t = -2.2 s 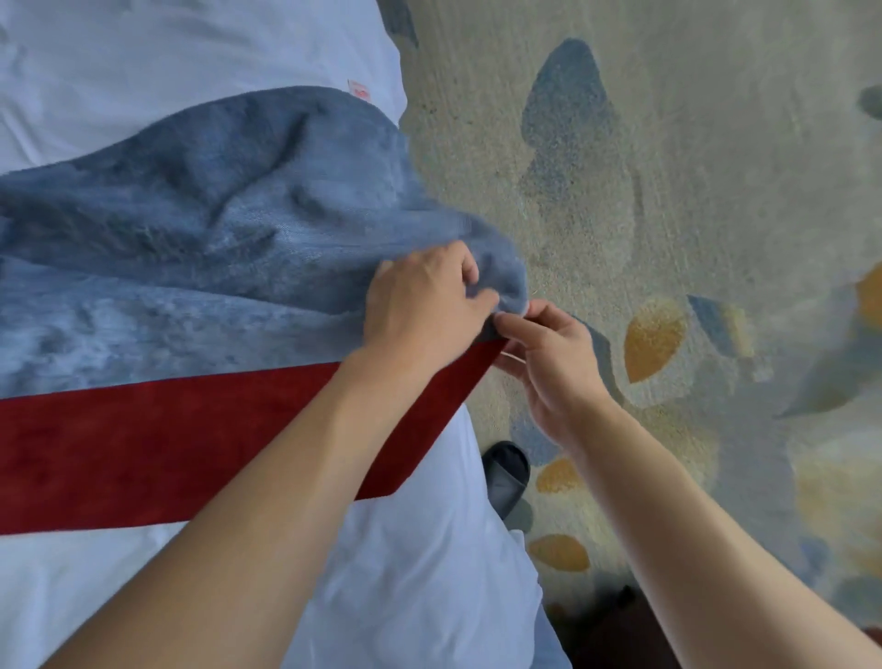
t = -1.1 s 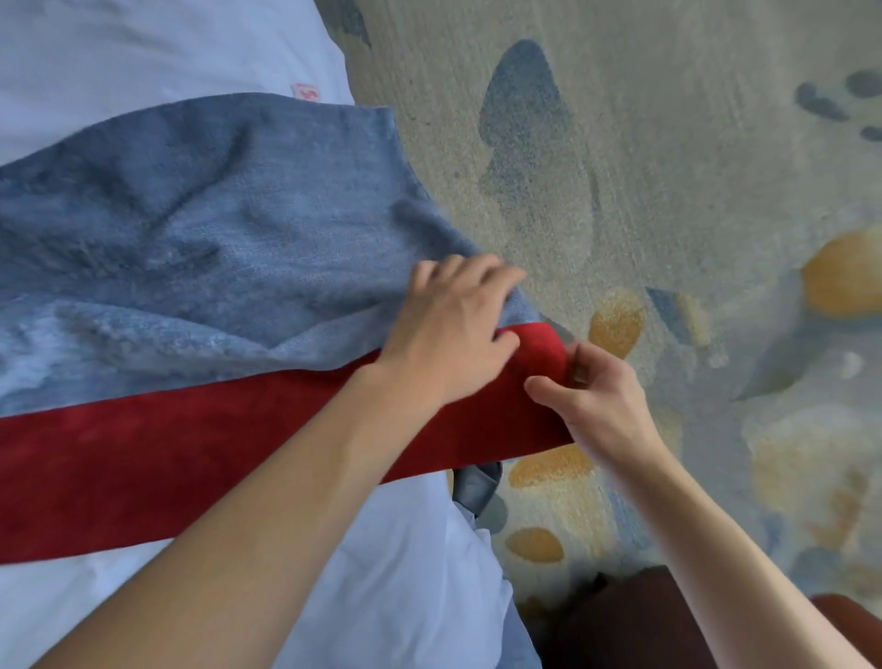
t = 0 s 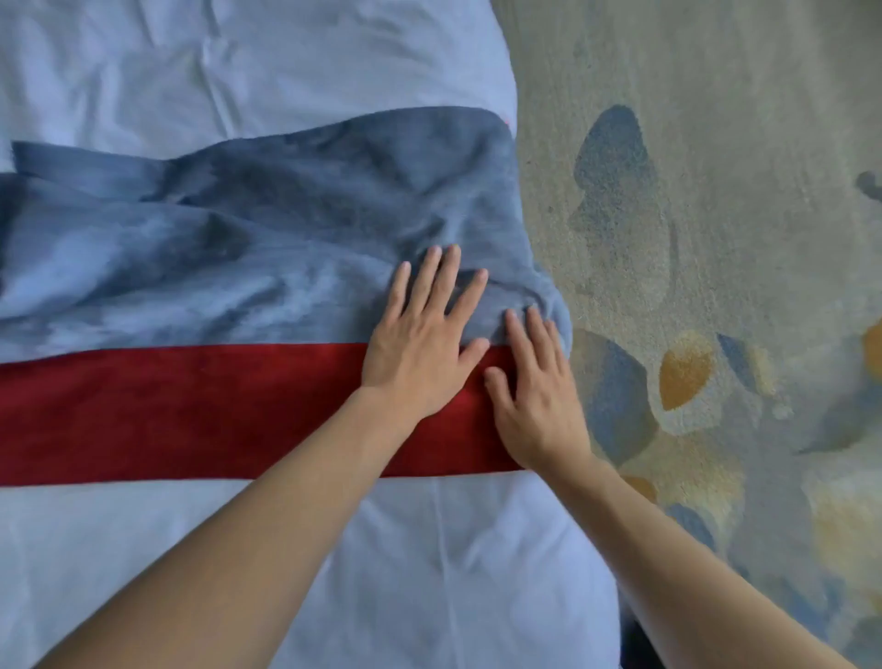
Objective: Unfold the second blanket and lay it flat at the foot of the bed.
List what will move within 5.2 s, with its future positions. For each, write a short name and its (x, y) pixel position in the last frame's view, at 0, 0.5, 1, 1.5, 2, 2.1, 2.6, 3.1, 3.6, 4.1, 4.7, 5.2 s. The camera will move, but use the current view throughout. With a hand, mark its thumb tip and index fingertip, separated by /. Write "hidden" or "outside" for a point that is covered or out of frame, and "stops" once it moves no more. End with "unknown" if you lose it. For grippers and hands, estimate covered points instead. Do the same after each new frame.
blue blanket with red stripe: (207, 297) outside outside outside outside outside outside outside outside outside outside outside
left hand: (484, 338)/(477, 267) (191, 469)/(172, 383) (160, 487)/(161, 432) outside outside outside outside outside outside outside outside outside
right hand: (491, 369)/(515, 316) (199, 435)/(208, 357) (176, 494)/(188, 411) (8, 485)/outside outside outside outside outside outside outside outside outside

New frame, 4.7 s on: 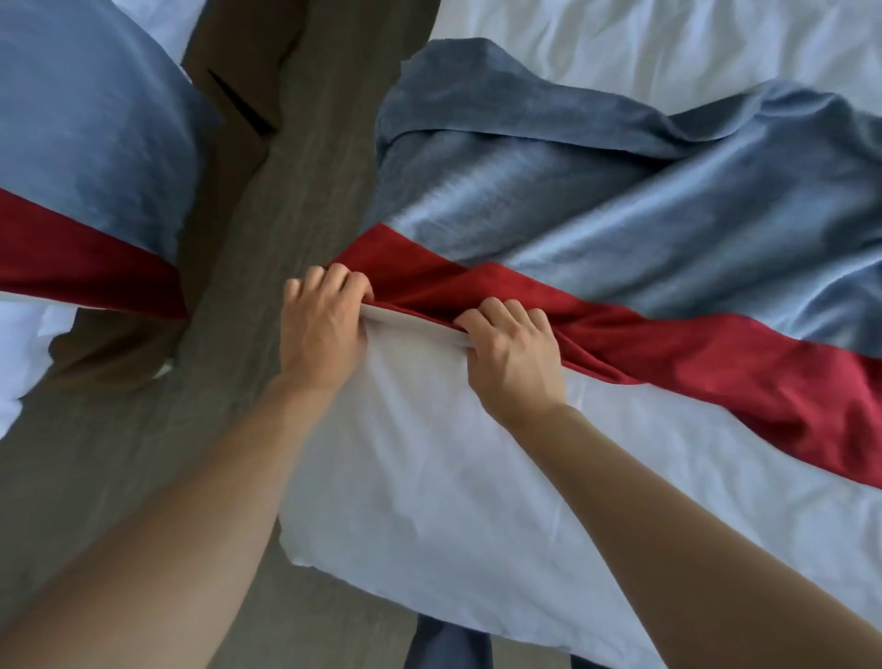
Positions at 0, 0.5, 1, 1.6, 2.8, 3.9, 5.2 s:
blue blanket with red stripe: (675, 248) (775, 260) (845, 287) (841, 287) outside outside outside
left hand: (345, 313)/(362, 301) (593, 381)/(616, 379) (580, 407)/(612, 398) (599, 408)/(621, 408) (749, 447)/(757, 434) outside outside
right hand: (489, 344)/(470, 331) (724, 411)/(733, 378) (791, 455)/(803, 429) (779, 461)/(792, 445) outside outside outside

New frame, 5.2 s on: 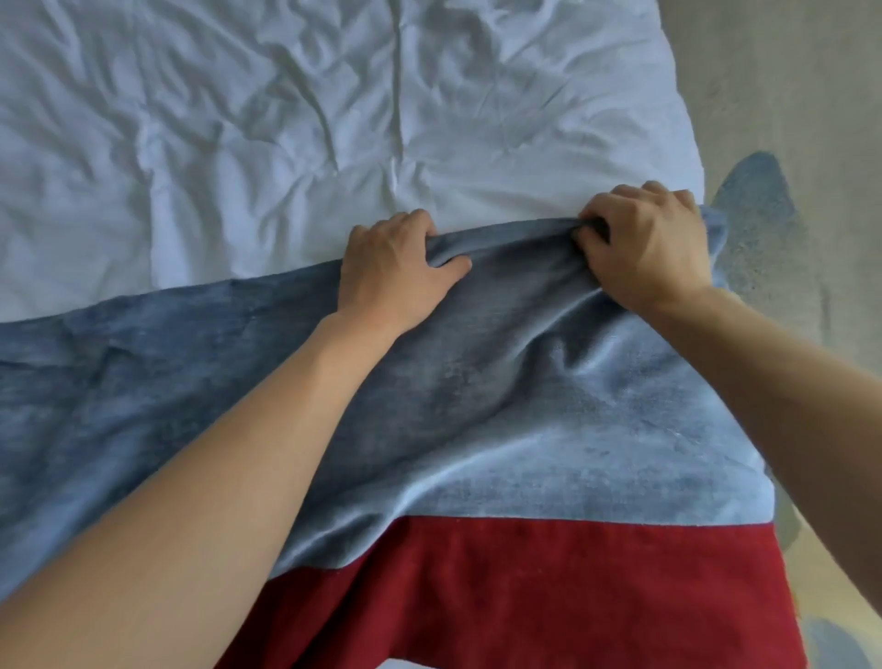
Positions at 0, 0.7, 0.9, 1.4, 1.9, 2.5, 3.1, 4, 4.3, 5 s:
blue blanket with red stripe: (331, 448) (207, 492) (214, 480) (80, 507) (77, 508) outside outside outside outside outside
left hand: (469, 253)/(428, 253) (160, 291)/(160, 294) (162, 261)/(161, 268) outside outside outside outside outside outside outside
right hand: (588, 219)/(591, 220) (246, 276)/(261, 275) (238, 258)/(254, 254) (46, 304)/(78, 300) (24, 328)/(41, 304) outside outside outside outside outside

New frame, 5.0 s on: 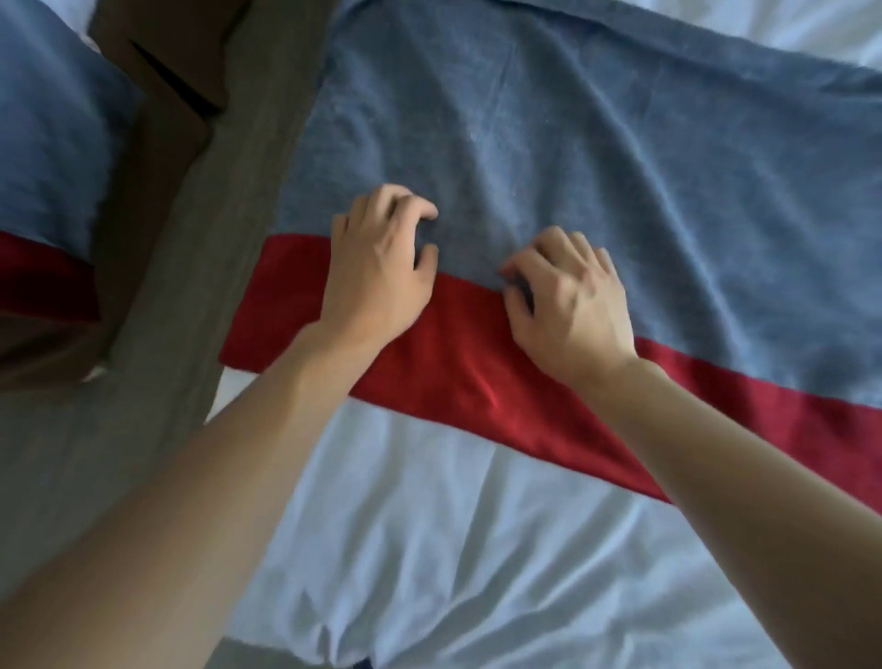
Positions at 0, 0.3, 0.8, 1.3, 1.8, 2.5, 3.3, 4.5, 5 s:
blue blanket with red stripe: (661, 234) (728, 323) (871, 368) (867, 348) outside outside outside outside outside
left hand: (426, 248)/(428, 219) (559, 476)/(546, 437) (564, 480)/(563, 487) (625, 499)/(649, 499) outside outside outside outside (830, 608)/(865, 596)
right hand: (518, 283)/(516, 275) (583, 445)/(591, 431) (851, 560)/(838, 539) outside/(878, 550) outside outside outside outside outside

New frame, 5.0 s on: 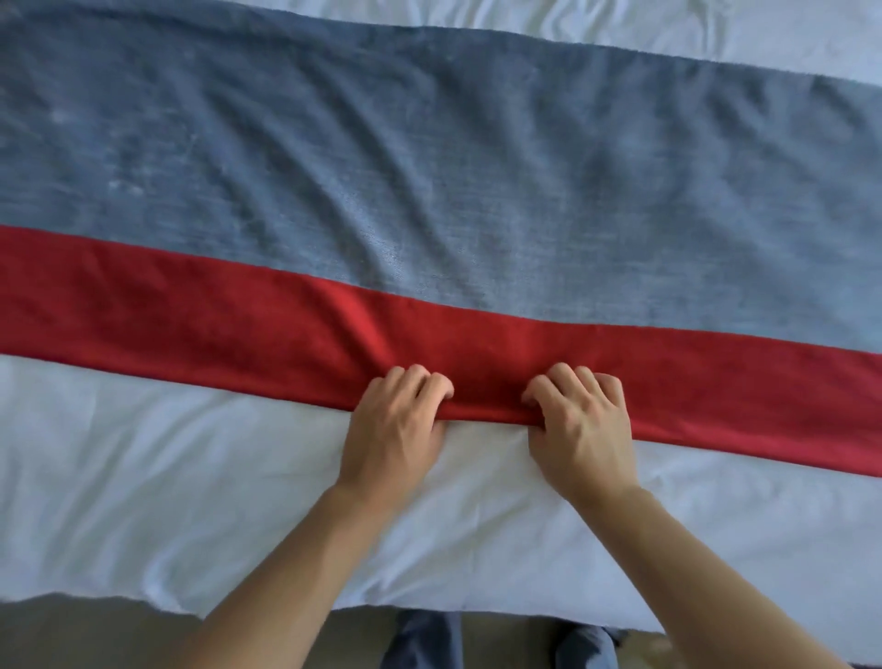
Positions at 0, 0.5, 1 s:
blue blanket with red stripe: (413, 228) (452, 213) (452, 213)
left hand: (424, 423)/(439, 403) (452, 336)/(465, 309) (380, 240)/(356, 191)
right hand: (557, 423)/(536, 403) (494, 330)/(497, 296) (623, 258)/(651, 218)

